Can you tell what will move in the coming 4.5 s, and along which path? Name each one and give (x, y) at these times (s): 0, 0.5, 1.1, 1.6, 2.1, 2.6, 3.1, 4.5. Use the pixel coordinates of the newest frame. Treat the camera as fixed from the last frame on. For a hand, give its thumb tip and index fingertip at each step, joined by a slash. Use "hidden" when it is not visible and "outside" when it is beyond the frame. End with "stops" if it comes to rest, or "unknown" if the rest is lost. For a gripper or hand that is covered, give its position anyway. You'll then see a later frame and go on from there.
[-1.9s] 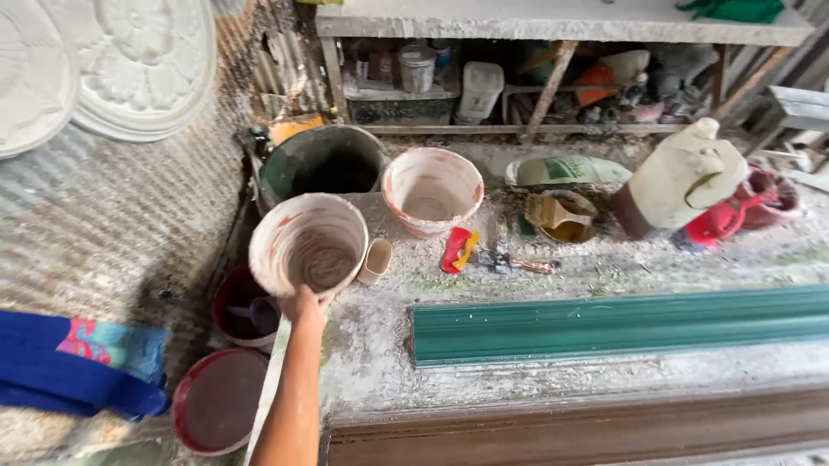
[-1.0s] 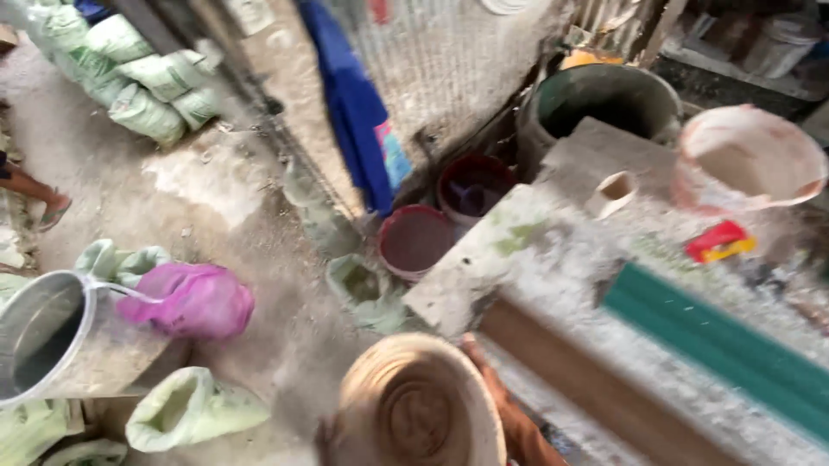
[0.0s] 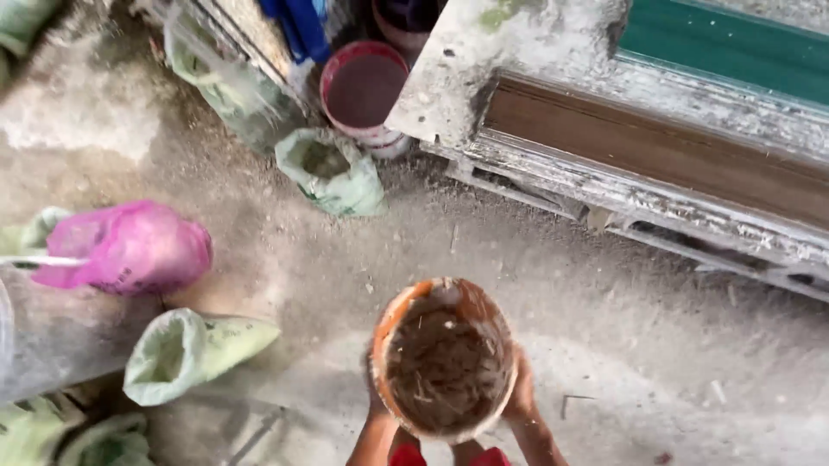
orange plaster-stained bucket: (444, 360) (482, 397) (407, 397) (330, 288) (281, 220) (277, 185) (265, 65) (364, 23)
left hand: (395, 323)/(401, 308) (379, 384)/(385, 348) (319, 439)/(328, 395) unknown
right hand: (505, 352)/(495, 348) (590, 396)/(575, 386) (615, 416)/(590, 405) (560, 300)/(534, 292) (342, 219)/(328, 227) (294, 158)/(278, 190) outside (375, 116)/(421, 87)

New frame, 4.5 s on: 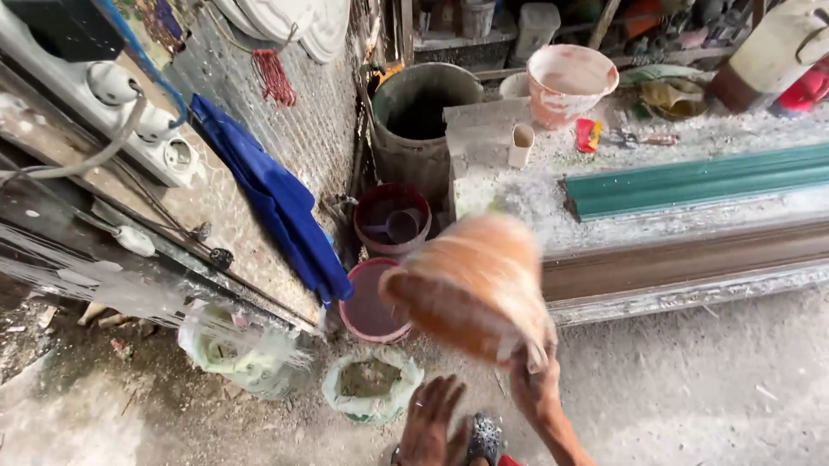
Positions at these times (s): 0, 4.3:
metal putty knife with wooden handle: (644, 138) (483, 241)
right hand: (517, 353)/(543, 319) (486, 258)/(487, 256)

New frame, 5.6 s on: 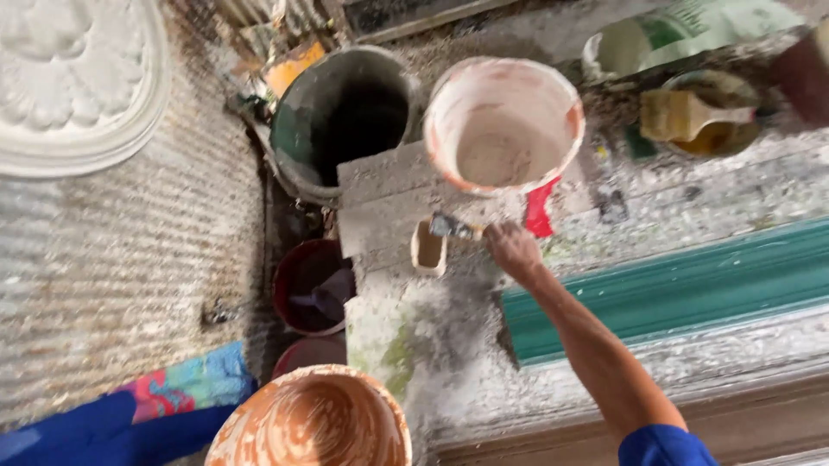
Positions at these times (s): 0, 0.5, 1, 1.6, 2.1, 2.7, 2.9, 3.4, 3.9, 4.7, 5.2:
orange plaster-stained bucket: hidden hidden (357, 454) outside outside outside outside outside outside outside outside
metal putty knife with wooden handle: (464, 229) (625, 224) outside outside outside outside outside outside outside outside outside
right hand: (489, 241)/(491, 233) (614, 234)/(625, 251) outside outside outside outside outside outside outside outside outside

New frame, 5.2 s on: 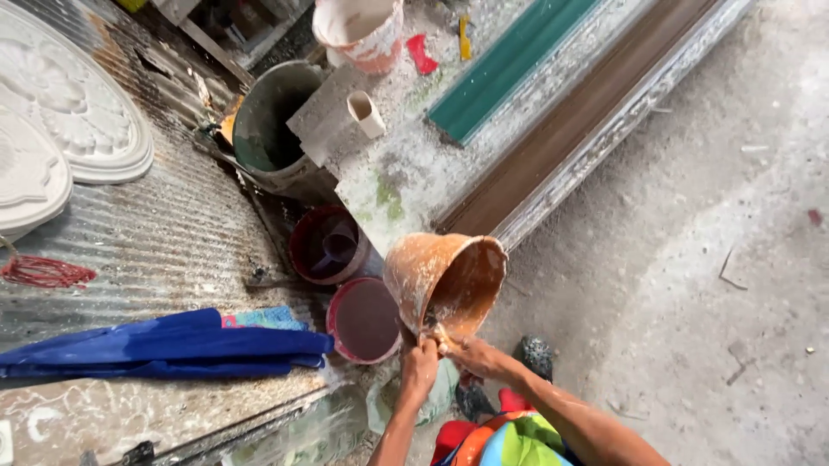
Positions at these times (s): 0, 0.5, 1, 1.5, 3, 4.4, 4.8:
orange plaster-stained bucket: (444, 287) (437, 292) (440, 293) (439, 296) (432, 290) (425, 292) (429, 297)
metal putty knife with wooden handle: (438, 330) (447, 322) (466, 282) (462, 295) (458, 306) (435, 316) (442, 308)
left hand: (428, 338)/(432, 358) (418, 341)/(422, 364) (415, 340)/(409, 344) (401, 336)/(386, 322) (406, 329)/(378, 318) (399, 336)/(405, 362) (400, 335)/(383, 326)
right hand: (456, 347)/(446, 336) (450, 326)/(449, 327) (467, 298)/(467, 284) (455, 316)/(457, 306) (452, 330)/(454, 318) (431, 325)/(431, 318) (432, 321)/(440, 322)

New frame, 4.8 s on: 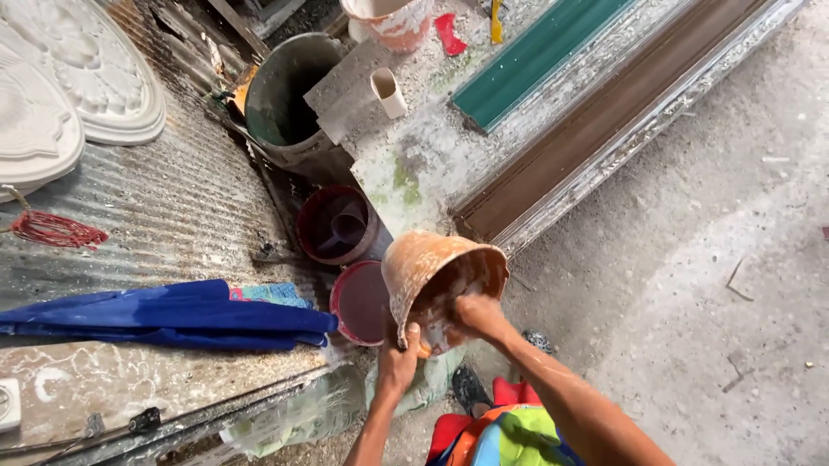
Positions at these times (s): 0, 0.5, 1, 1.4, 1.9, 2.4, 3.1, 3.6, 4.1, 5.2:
orange plaster-stained bucket: (443, 287) (443, 283) (445, 282) (441, 284) (438, 282) (454, 281) (463, 281) stops
metal putty knife with wooden handle: (453, 299) (468, 293) (429, 326) (434, 320) (430, 294) (463, 274) (465, 294) (467, 290) (469, 298) (449, 312)
left hand: (413, 324)/(394, 314) (417, 329)/(425, 364) (416, 326)/(425, 351) (413, 323)/(412, 360) (395, 316)/(397, 338) (399, 307)/(397, 296) (411, 304)/(407, 270) (412, 304)/(408, 266) (415, 301)/(413, 264) (421, 316)/(409, 278)
right hand: (443, 311)/(450, 313) (464, 313)/(469, 316) (432, 337)/(441, 333) (434, 321)/(444, 331) (424, 294)/(424, 293) (459, 292)/(463, 295) (463, 301)/(469, 297) (461, 294)/(472, 305) (473, 296)/(482, 312) (456, 317)/(457, 324)

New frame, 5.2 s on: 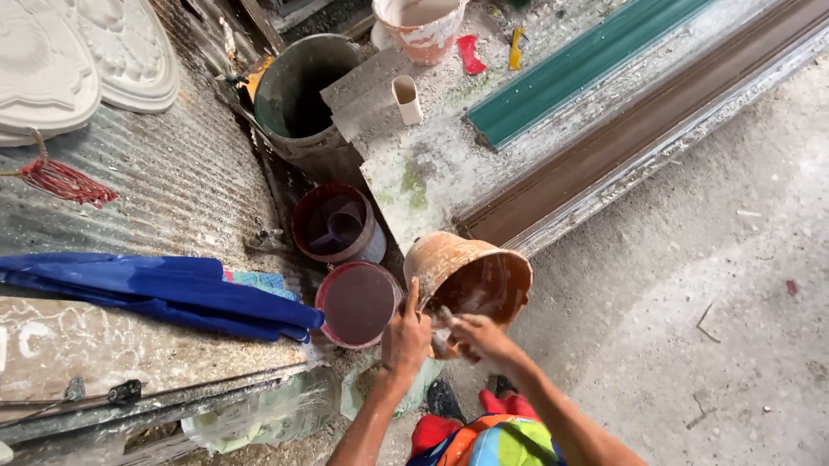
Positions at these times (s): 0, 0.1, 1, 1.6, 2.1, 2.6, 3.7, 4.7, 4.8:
orange plaster-stained bucket: (466, 287) (452, 281) (450, 279) (452, 279) (448, 281) (444, 283) (438, 286) (461, 274) (459, 280)
metal putty knife with wooden handle: (446, 317) (470, 305) (462, 317) (482, 305) (458, 329) (497, 283) (446, 354) (460, 334) (467, 340)
left hand: (420, 316)/(414, 278) (419, 310)/(415, 272) (429, 312)/(417, 267) (430, 314)/(415, 269) (424, 319)/(405, 273) (419, 330)/(389, 290) (428, 339)/(427, 360) (435, 315)/(436, 312) (430, 317)/(433, 315)
right hand: (452, 323)/(453, 330) (466, 322)/(466, 311) (482, 335)/(477, 318) (494, 325)/(486, 317) (485, 343)/(479, 347) (506, 313)/(509, 300) (465, 368)/(455, 373) (476, 360)/(476, 369) (477, 365)/(477, 364)

